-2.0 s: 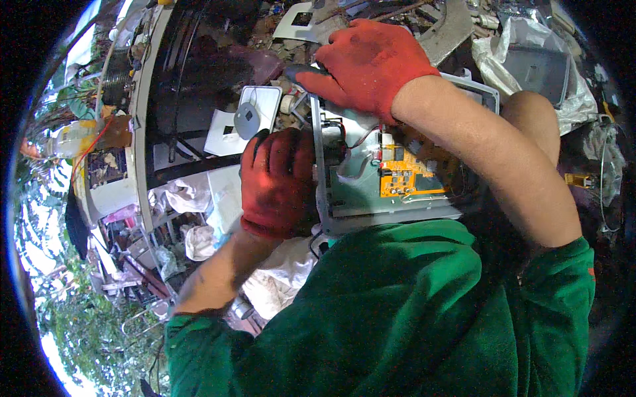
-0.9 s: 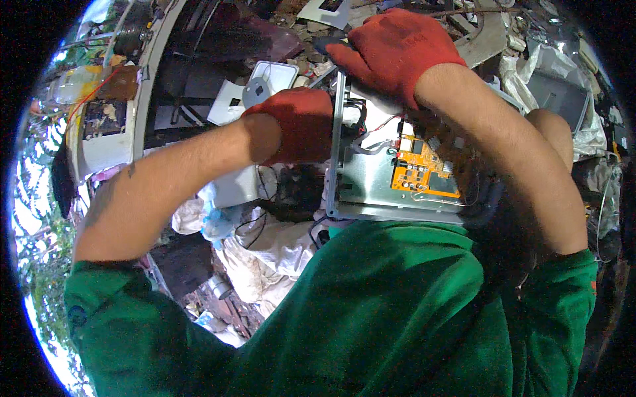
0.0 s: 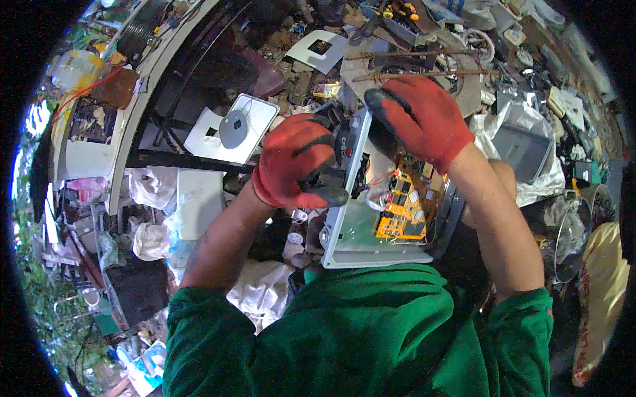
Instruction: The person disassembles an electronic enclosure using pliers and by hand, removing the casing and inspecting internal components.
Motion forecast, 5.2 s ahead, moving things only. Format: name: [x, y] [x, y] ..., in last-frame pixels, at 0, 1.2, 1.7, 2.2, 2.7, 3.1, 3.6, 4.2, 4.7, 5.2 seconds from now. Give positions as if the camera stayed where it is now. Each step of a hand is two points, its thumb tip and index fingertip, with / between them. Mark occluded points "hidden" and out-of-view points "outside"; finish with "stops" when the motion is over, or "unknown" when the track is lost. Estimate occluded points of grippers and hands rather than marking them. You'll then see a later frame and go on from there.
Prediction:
gray electronic enclosure with orange circuit board: [390, 194] [382, 194] [401, 203] [381, 201] [401, 194] [402, 193] [402, 194] [401, 195] [402, 196] [402, 190]
left hand: [336, 202]/[331, 154] [378, 224]/[366, 162] [391, 241]/[379, 178] [324, 220]/[322, 170] [325, 191]/[323, 162] [328, 187]/[324, 161] [325, 176]/[319, 166] [320, 175]/[318, 168] [326, 167]/[319, 169] [331, 190]/[329, 162]
right hand: [379, 108]/[383, 91] [418, 113]/[407, 93] [425, 119]/[413, 105] [386, 193]/[387, 137] [355, 225]/[360, 177] [364, 214]/[372, 171] [378, 225]/[380, 186] [391, 209]/[393, 188] [362, 220]/[363, 180] [367, 209]/[363, 179]

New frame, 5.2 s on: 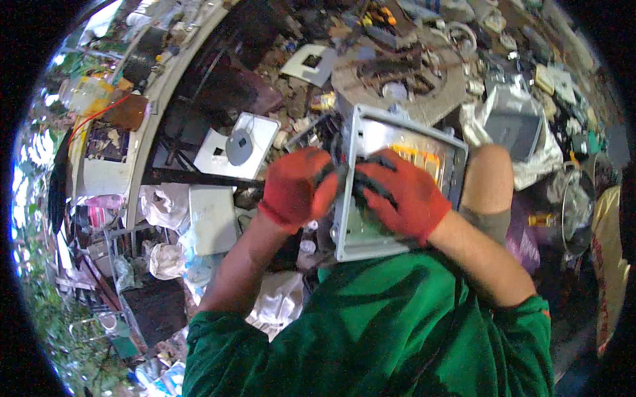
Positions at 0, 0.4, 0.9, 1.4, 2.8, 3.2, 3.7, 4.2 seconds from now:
gray electronic enclosure with orange circuit board: [397, 179] [374, 170] [373, 174] [377, 182] [397, 189] [395, 192] [421, 199] [383, 195]
left hand: [333, 186]/[329, 161] [336, 181]/[339, 141] [336, 202]/[347, 155] [345, 196]/[350, 174] [335, 175]/[328, 178] [390, 223]/[362, 166] [421, 227]/[406, 181] [360, 228]/[340, 186]
right hand: [367, 200]/[361, 172] [364, 210]/[370, 155] [362, 212]/[362, 160] [365, 228]/[365, 175] [369, 202]/[374, 180] [412, 200]/[398, 179] [441, 203]/[429, 182] [404, 208]/[392, 182]

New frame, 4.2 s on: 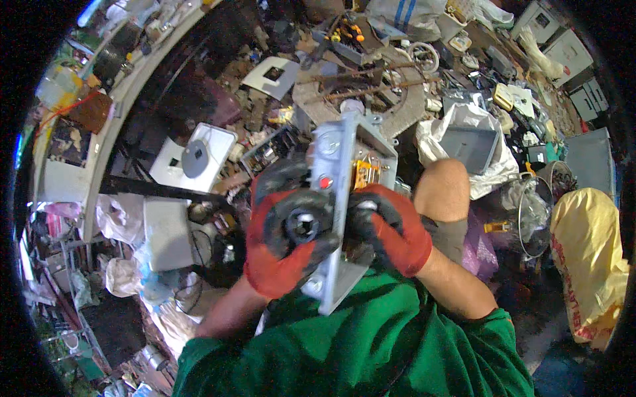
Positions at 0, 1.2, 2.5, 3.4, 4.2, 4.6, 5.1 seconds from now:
gray electronic enclosure with orange circuit board: [346, 208] [293, 185] [322, 189] [319, 182] [306, 187] [286, 199] [293, 192]
left hand: [324, 241]/[304, 199] [229, 183]/[225, 150] [225, 176]/[238, 157] [225, 197]/[225, 164] [207, 204]/[219, 180] [212, 202]/[228, 184] [203, 196]/[223, 183]
right hand: [367, 221]/[354, 196] [379, 254]/[371, 240] [416, 208]/[411, 200] [426, 188]/[419, 185] [406, 177]/[397, 168] [392, 178]/[377, 168] [377, 173]/[373, 153]

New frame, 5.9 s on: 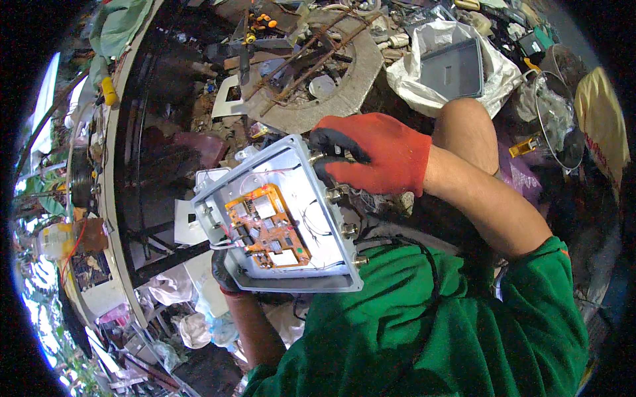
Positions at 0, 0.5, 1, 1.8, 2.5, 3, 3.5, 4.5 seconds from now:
gray electronic enclosure with orange circuit board: [276, 218] [276, 219] [320, 203] [292, 215] [296, 220] [290, 220] [287, 223] [313, 207]
left hand: [224, 252]/[230, 229] [222, 247]/[228, 226] [263, 248]/[267, 237] [246, 256]/[232, 235] [246, 255]/[213, 239] [238, 258]/[221, 239] [232, 263]/[200, 244] [259, 188]/[222, 139]
right hand: [332, 173]/[319, 142] [342, 172]/[316, 137] [358, 78]/[339, 65] [107, 109]/[106, 101] [252, 10]/outside [263, 19]/[271, 10] outside [504, 192]/[491, 173]

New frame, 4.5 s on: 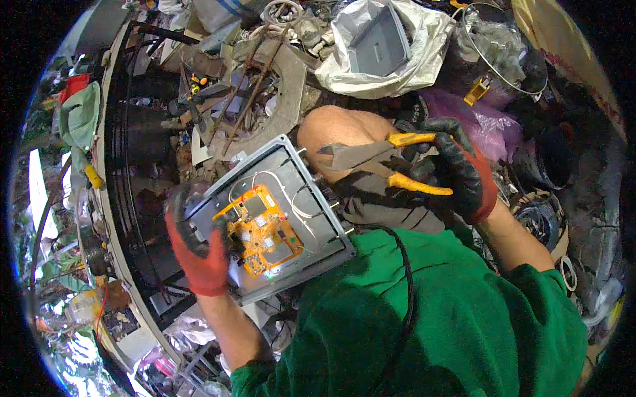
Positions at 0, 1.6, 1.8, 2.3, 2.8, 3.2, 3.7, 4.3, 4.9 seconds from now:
gray electronic enclosure with orange circuit board: [268, 223] [269, 234] [266, 250] [264, 264] [262, 262] [263, 261] [258, 249] [257, 248] [257, 240]
yellow-handled pliers: [386, 162] [347, 188] [339, 206] [304, 216] [305, 212] [310, 211] [354, 187] [387, 162] [350, 184]
left hand: [220, 221]/[180, 194] [248, 180]/[235, 167] [217, 219]/[201, 199] [213, 223]/[203, 203] [217, 217]/[208, 201] [220, 217]/[210, 201] [245, 189]/[234, 178] [273, 205]/[251, 184] [269, 201]/[247, 175]
right hand: [441, 147]/[424, 133] [385, 228]/[373, 182] [384, 247]/[361, 208] [359, 263]/[327, 224] [358, 261]/[327, 220] [362, 261]/[332, 221] [392, 221]/[367, 185] [420, 202]/[406, 157] [386, 221]/[365, 180]

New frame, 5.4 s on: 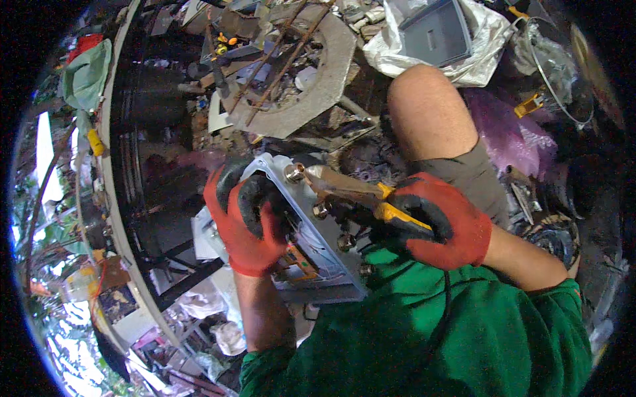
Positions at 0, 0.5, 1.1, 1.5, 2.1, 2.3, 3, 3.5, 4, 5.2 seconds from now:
gray electronic enclosure with orange circuit board: [298, 230] [274, 257] [274, 259] [283, 243] [277, 239] [275, 240] [277, 239] [277, 244] [271, 246] [277, 243]
yellow-handled pliers: [370, 197] [357, 218] [343, 220] [332, 210] [367, 197] [352, 212] [374, 231] [322, 101] [334, 61] [305, 88]
left hand: [267, 202]/[254, 182] [250, 223]/[223, 203] [254, 222]/[226, 204] [261, 208]/[234, 187] [265, 197]/[241, 176] [262, 198]/[238, 179] [258, 200]/[235, 181] [265, 203]/[242, 183] [257, 205]/[234, 189] [267, 195]/[242, 178]
right hand: [410, 242]/[392, 200] [405, 262]/[379, 228] [401, 261]/[375, 227] [401, 249]/[377, 201] [419, 233]/[403, 179] [417, 250]/[392, 199] [434, 269]/[407, 214] [366, 125]/[359, 89] [359, 86]/[347, 62] [353, 192]/[326, 163]

